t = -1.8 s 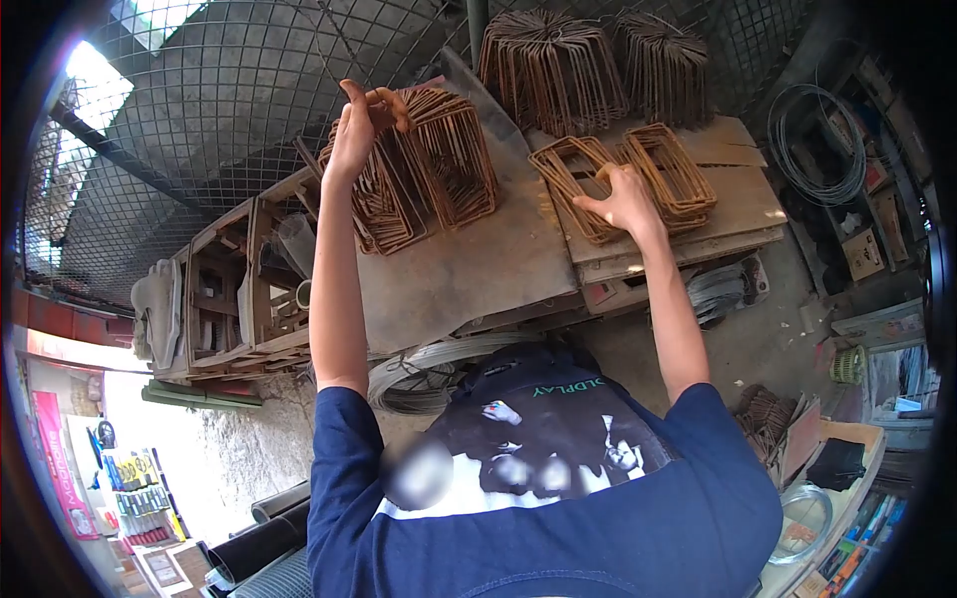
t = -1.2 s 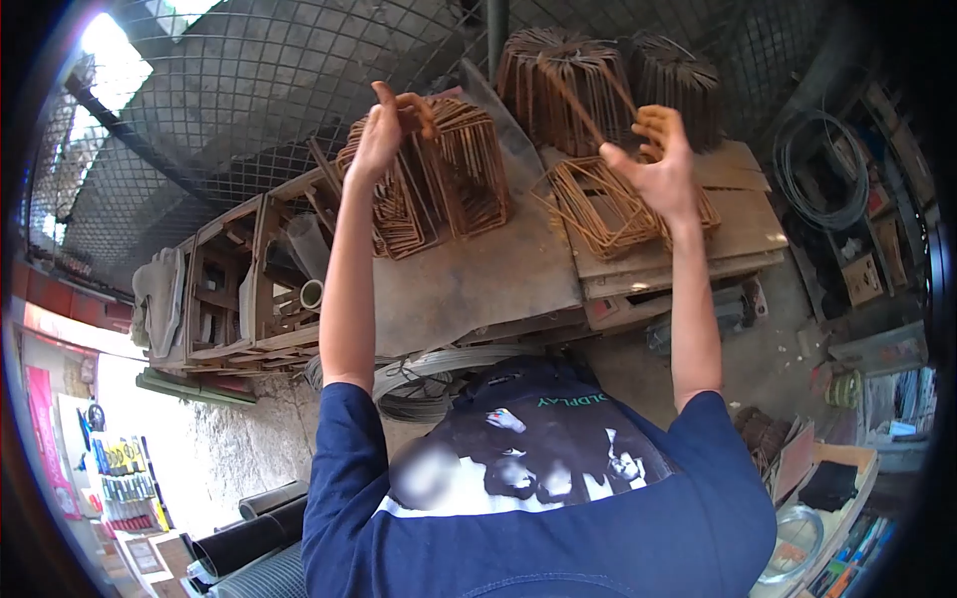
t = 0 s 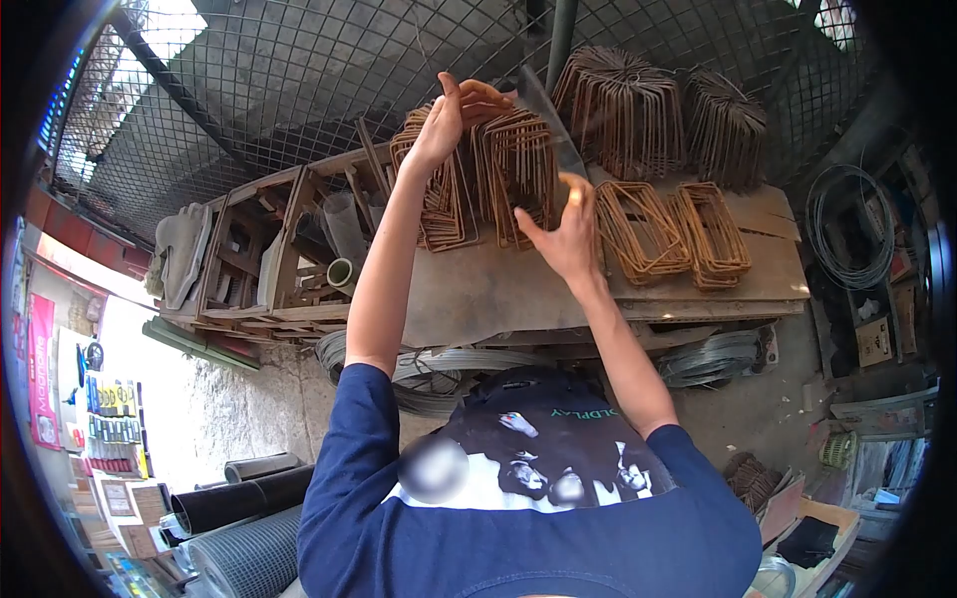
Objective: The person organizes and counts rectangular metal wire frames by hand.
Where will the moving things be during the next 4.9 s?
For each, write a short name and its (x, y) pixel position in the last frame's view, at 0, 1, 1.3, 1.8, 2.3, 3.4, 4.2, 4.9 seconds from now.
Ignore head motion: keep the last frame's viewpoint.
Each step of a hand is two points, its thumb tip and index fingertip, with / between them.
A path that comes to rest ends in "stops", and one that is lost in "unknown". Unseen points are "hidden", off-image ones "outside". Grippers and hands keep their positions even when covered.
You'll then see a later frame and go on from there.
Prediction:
rusty rectangular wire frame: hidden hidden hidden (621, 220) (643, 88) (526, 180) hidden hidden
thin dark tie wire: (440, 78) (456, 72) (455, 74) (460, 80) (464, 75) (454, 74) (431, 62) (461, 67)
left hand: (443, 73)/(500, 99) (461, 68)/(475, 114) (454, 72)/(473, 116) (461, 74)/(478, 119) (470, 76)/(490, 126) (456, 78)/(501, 94) (423, 51)/(442, 101) (437, 54)/(461, 88)
right hand: (522, 208)/(566, 173) (477, 164)/(523, 112) (484, 172)/(534, 114) (616, 259)/(641, 199) (636, 142)/(677, 107) (514, 230)/(567, 180) (476, 56)/(474, 74) (468, 62)/(476, 44)

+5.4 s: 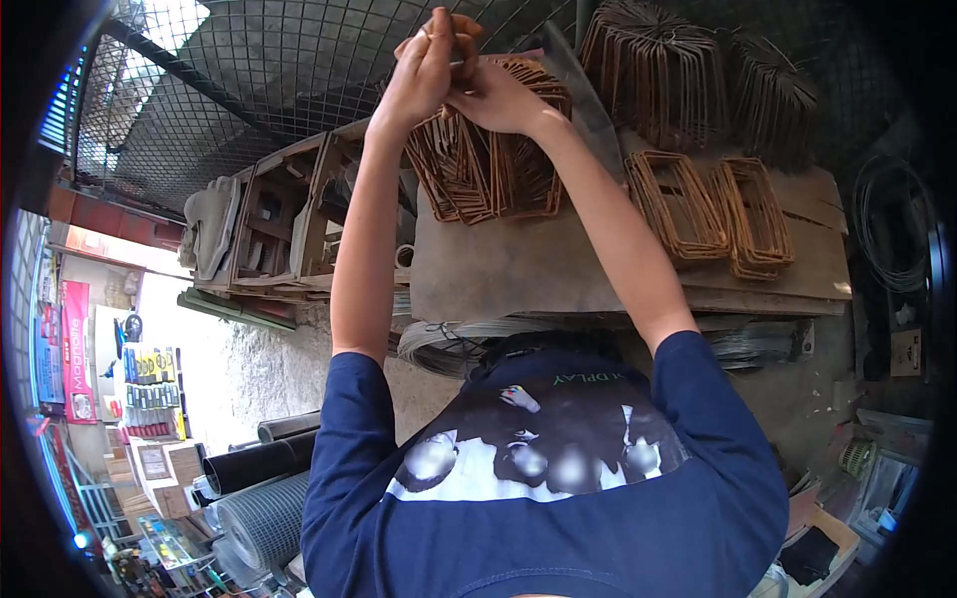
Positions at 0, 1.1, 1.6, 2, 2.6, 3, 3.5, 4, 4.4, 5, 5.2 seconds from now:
thin dark tie wire: (446, 52) (468, 75) (475, 73) (474, 73) (472, 73) (473, 73) (474, 75) (450, 83) (441, 86) (425, 98) (429, 94)
left hand: (438, 19)/(471, 41) (493, 83)/(500, 86) (503, 81)/(509, 82) (504, 83)/(514, 83) (503, 80)/(510, 83) (506, 81)/(513, 81) (504, 84)/(514, 85) (488, 89)/(499, 89) (478, 89)/(490, 95) (465, 95)/(478, 100) (472, 91)/(484, 95)
right hand: (434, 91)/(443, 96) (487, 181)/(564, 120) (510, 179)/(568, 107) (514, 171)/(562, 120) (458, 195)/(497, 152) (443, 214)/(476, 171) (574, 179)/(614, 156) (501, 196)/(575, 157) (507, 181)/(580, 148) (545, 112)/(557, 98) (543, 116)/(568, 98)

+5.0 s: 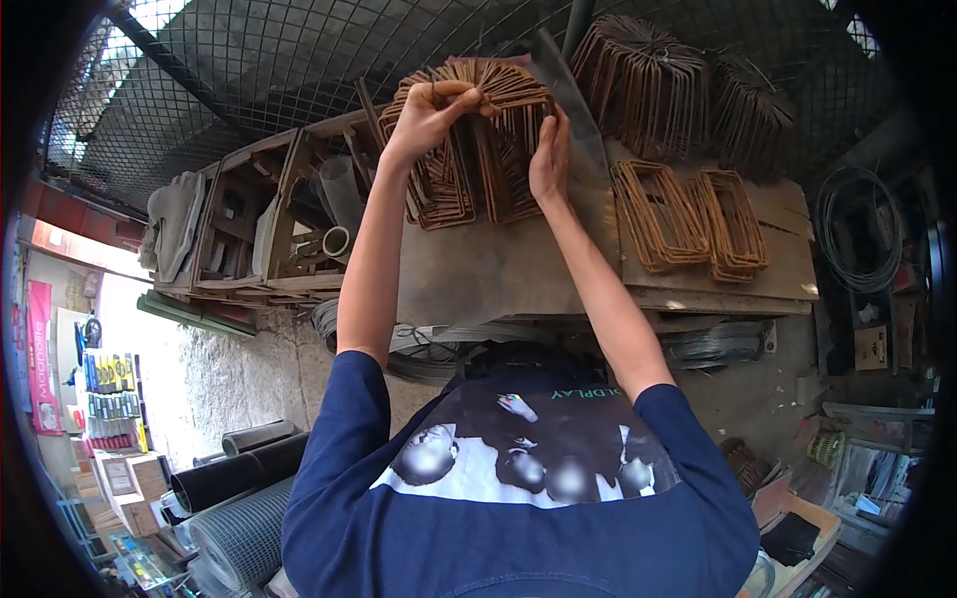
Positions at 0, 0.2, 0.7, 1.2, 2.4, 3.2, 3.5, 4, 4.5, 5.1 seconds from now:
large bundle of rusty wire frames: (473, 142) (476, 143) (477, 154) (477, 154) (477, 154) (465, 158) (472, 147) (480, 142) (492, 142) (500, 146)
thin dark tie wire: (434, 91) (438, 88) (442, 81) (455, 63) hidden outside outside outside outside (514, 58)
left hand: (477, 93)/(487, 99) (483, 89)/(492, 94) (483, 83)/(489, 100) (484, 67)/(490, 81) (493, 61)/(500, 64) (412, 105)/(415, 81) (421, 123)/(406, 106) (418, 132)/(403, 123) (430, 119)/(391, 94) (532, 86)/(534, 85)
right hand: (550, 117)/(555, 105) (547, 121)/(567, 105) (602, 177)/(634, 149) (475, 12)/(474, 24) (443, 45)/(434, 52) outside/(467, 32) outside/(476, 23) outside outside/(513, 25) (544, 30)/(541, 32)

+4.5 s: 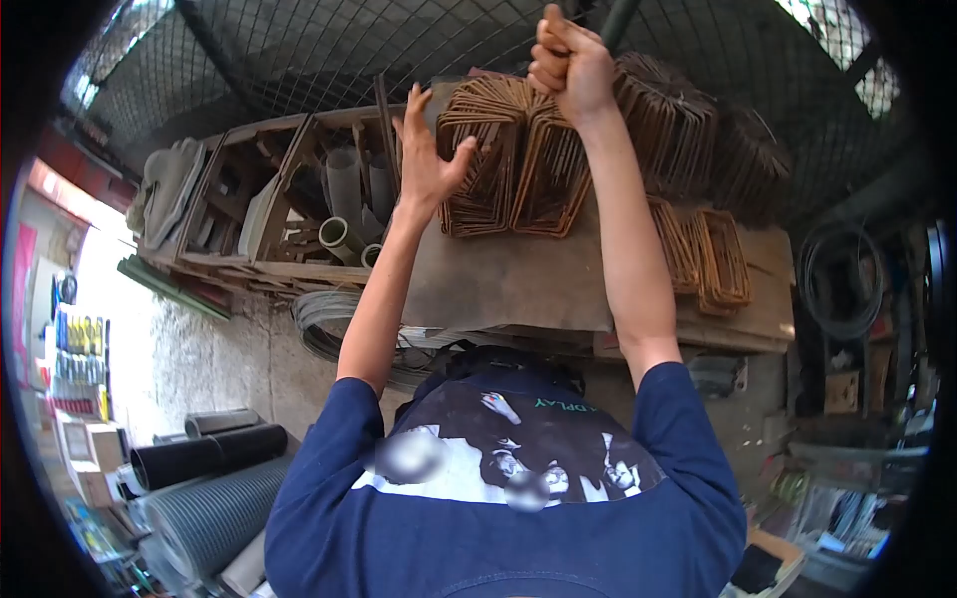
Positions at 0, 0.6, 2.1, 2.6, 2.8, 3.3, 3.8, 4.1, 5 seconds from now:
rusty rectangular wire frame: hidden hidden (704, 25) (598, 159) (575, 181) hidden hidden hidden hidden
thin dark tie wire: (553, 21) (556, 79) (529, 72) (527, 64) (528, 61) (541, 63) (554, 53) (559, 52) (548, 62)
left hand: (461, 122)/(430, 91) (565, 109)/(565, 108) (564, 112)/(561, 110) (537, 65)/(561, 95) (526, 57)/(550, 103) (531, 41)/(518, 95) (560, 48)/(549, 93) (561, 65)/(548, 91) (560, 82)/(568, 108)
right hand: (569, 13)/(566, 50) (596, 61)/(586, 60) (711, 69)/(746, 42) (577, 204)/(637, 168) (545, 218)/(604, 190) (578, 61)/(571, 77) (579, 46)/(556, 55) (571, 39)/(547, 47) (594, 36)/(567, 37)

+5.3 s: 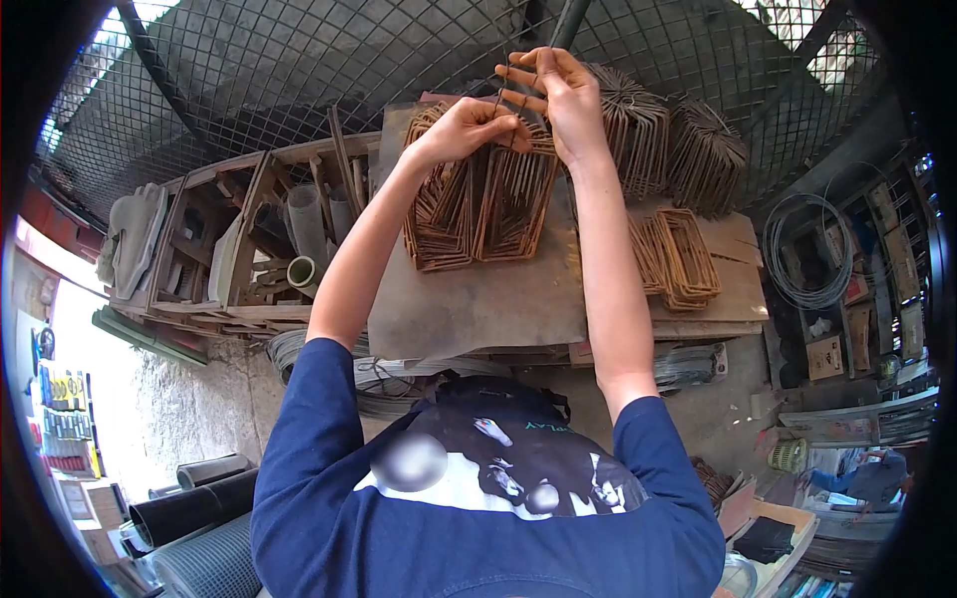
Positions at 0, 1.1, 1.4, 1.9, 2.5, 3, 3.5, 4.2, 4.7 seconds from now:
rusty rectangular wire frame: hidden (624, 243) (658, 145) (583, 87) (524, 205) hidden hidden hidden hidden
thin dark tie wire: (502, 90) (493, 107) (497, 99) (493, 99) (474, 81) (453, 89) (494, 90) (489, 105) (492, 105)
left hand: (517, 117)/(524, 134) (517, 122)/(523, 134) (518, 125)/(522, 139) (515, 114)/(523, 137) (479, 80)/(520, 111) (458, 80)/(466, 126) (517, 105)/(527, 126) (506, 109)/(511, 125) (498, 83)/(510, 113)
right hand: (545, 52)/(519, 55) (614, 257)/(651, 232) (656, 191)/(682, 161) (597, 131)/(634, 89) (528, 210)/(577, 174) (549, 52)/(530, 70) (513, 67)/(506, 74) (482, 182)/(514, 141) (498, 141)/(496, 133)

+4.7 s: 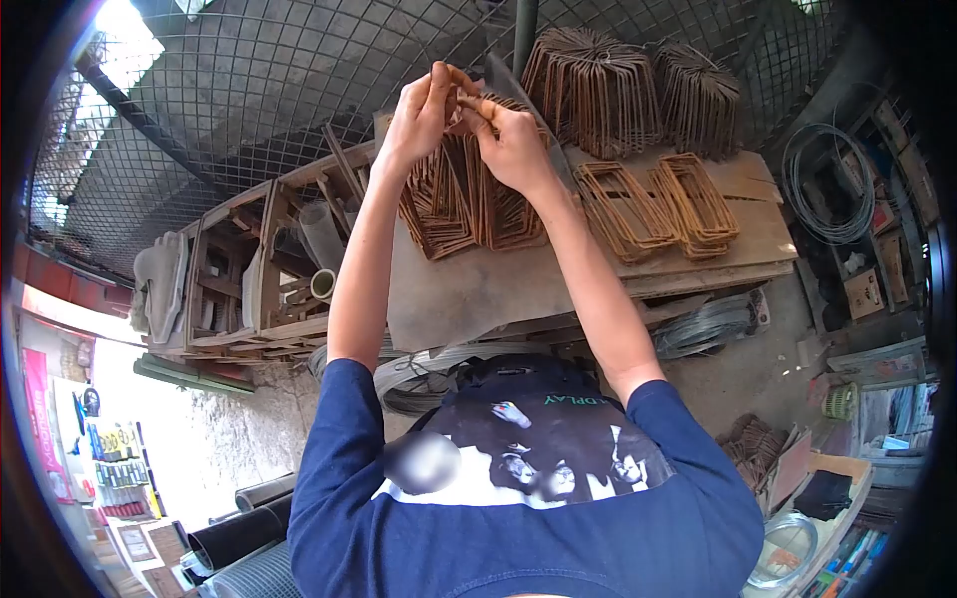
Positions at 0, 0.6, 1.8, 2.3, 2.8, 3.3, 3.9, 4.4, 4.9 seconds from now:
thin dark tie wire: (452, 87) (433, 68) (423, 61) (422, 98) (435, 98) (431, 90) (431, 100) stops
left hand: (447, 64)/(472, 90) (444, 70)/(471, 76) (460, 133)/(460, 121) (476, 125)/(484, 125) stops
right hand: (466, 119)/(465, 112) (440, 108)/(432, 107) (437, 102)/(433, 102) (582, 153)/(615, 129) (612, 208)/(650, 178) (620, 201)/(651, 181) (621, 213)/(652, 188) (604, 216)/(639, 186) (585, 194)/(612, 156)

